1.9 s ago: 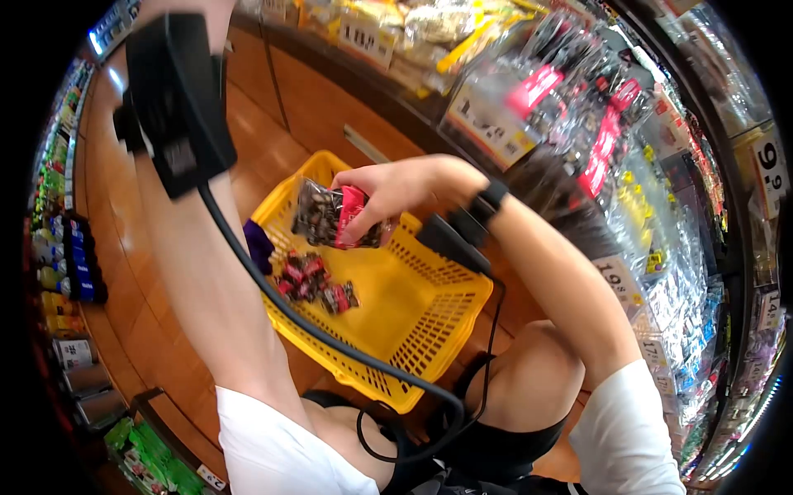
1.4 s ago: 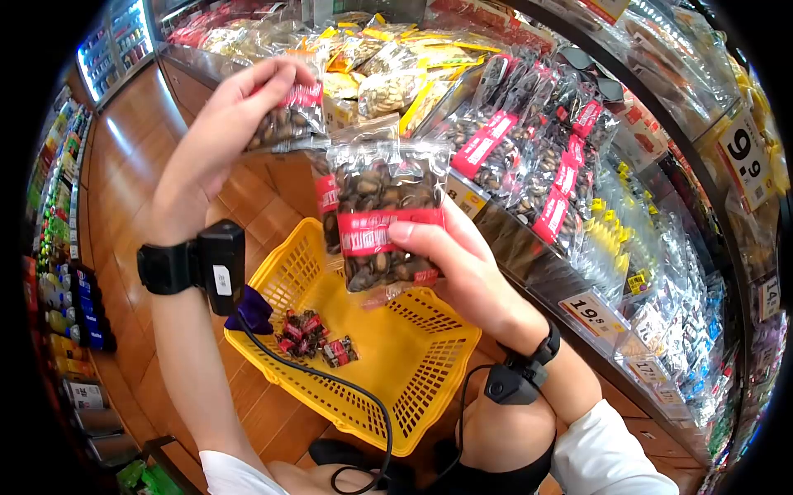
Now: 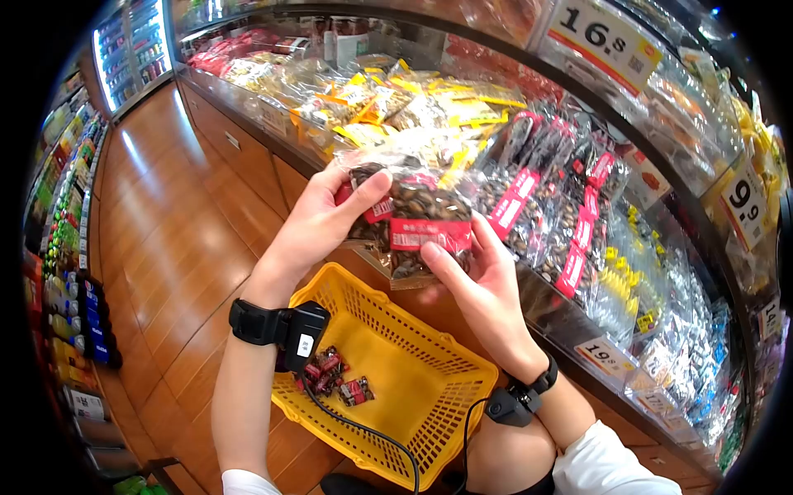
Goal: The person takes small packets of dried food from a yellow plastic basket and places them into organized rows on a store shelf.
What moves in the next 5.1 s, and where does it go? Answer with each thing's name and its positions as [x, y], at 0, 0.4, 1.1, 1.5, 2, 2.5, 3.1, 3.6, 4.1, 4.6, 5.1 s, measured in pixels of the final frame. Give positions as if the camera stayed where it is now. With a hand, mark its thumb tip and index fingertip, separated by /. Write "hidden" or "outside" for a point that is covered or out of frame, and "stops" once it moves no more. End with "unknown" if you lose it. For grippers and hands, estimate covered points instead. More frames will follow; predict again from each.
red-label seed packets (bunch): [429, 229] [485, 202] [501, 212] [492, 246] [519, 284] [580, 189] [583, 260] [565, 283] [595, 285] [610, 194] [608, 180]
red-label seed packet: [369, 204] [383, 184] [406, 195] [400, 197] [473, 281] [512, 184] [489, 188] [561, 214] [586, 267] [605, 187] [606, 175]
left hand: [388, 175]/[394, 159] [366, 144]/[376, 141] [405, 156]/[440, 152] [361, 108]/[446, 166] [504, 276]/[516, 256] [562, 221]/[543, 167] [517, 206]/[510, 158] [584, 214]/[574, 154] [623, 239]/[584, 173] [555, 162]/[534, 121] [553, 144]/[560, 139]
right hand: [424, 249]/[436, 209] [512, 211]/[500, 190] [526, 215]/[520, 202] [521, 222]/[518, 202] [516, 223]/[512, 187] [583, 207]/[593, 166] [620, 254]/[604, 231] [572, 285]/[590, 240] [619, 268]/[602, 235] [627, 159]/[606, 166] [615, 153]/[600, 144]

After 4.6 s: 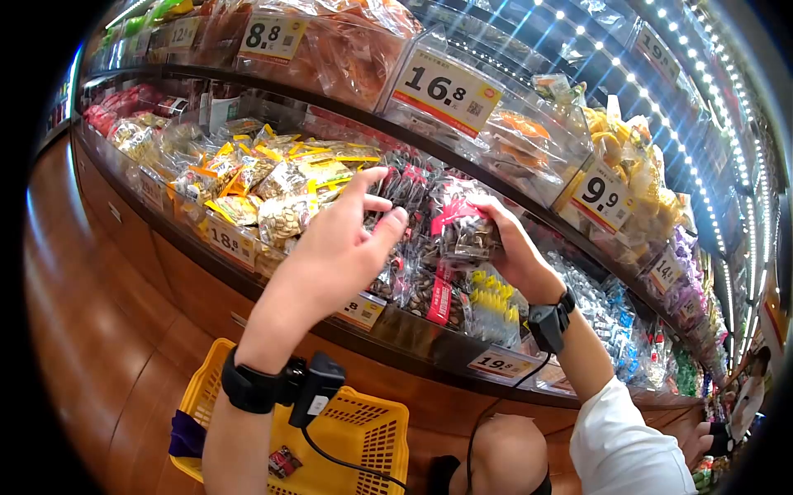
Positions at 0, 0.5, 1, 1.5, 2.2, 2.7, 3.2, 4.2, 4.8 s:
red-label seed packets (bunch): [463, 225] [461, 213] [456, 213] [433, 210] [431, 212] [441, 215] stops
red-label seed packet: [458, 220] [459, 209] [454, 209] [431, 206] [430, 208] [436, 210] stops
red-label seed packet: [284, 463] [284, 463] [284, 463] [284, 463] [284, 463] [284, 463] [284, 463] [284, 463] [276, 437]
left hand: [401, 212]/[382, 177] [398, 197]/[406, 190] [392, 194]/[405, 188] [369, 190]/[381, 183] [368, 195]/[381, 186] [361, 191]/[376, 185] [347, 186]/[363, 177] [296, 249]/[317, 230] [232, 210]/[262, 188]
right hand: [475, 192]/[456, 202] [463, 188]/[451, 183] [440, 194]/[457, 204] [428, 202]/[456, 165] [423, 223]/[427, 182] [447, 229]/[471, 176] [467, 231]/[481, 195] [287, 461]/[268, 442] [274, 433]/[275, 424]

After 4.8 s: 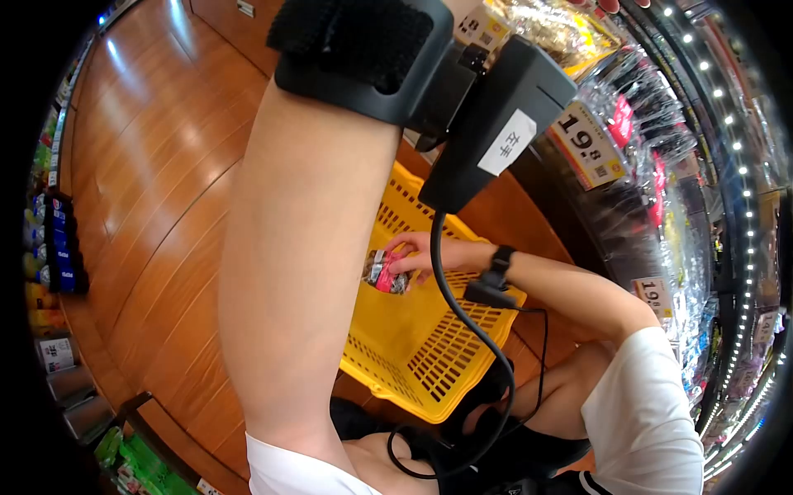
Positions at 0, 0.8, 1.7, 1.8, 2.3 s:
red-label seed packet: [387, 271] [687, 188] [744, 155] [748, 153] [752, 174]
left hand: outside [637, 150]/[625, 137] [721, 109]/[712, 106] [719, 99]/[711, 97] [724, 141]/[719, 136]
right hand: [391, 265]/[388, 255] [654, 140]/[581, 144] [736, 162]/[721, 146] [741, 155]/[725, 135] [724, 183]/[717, 141]

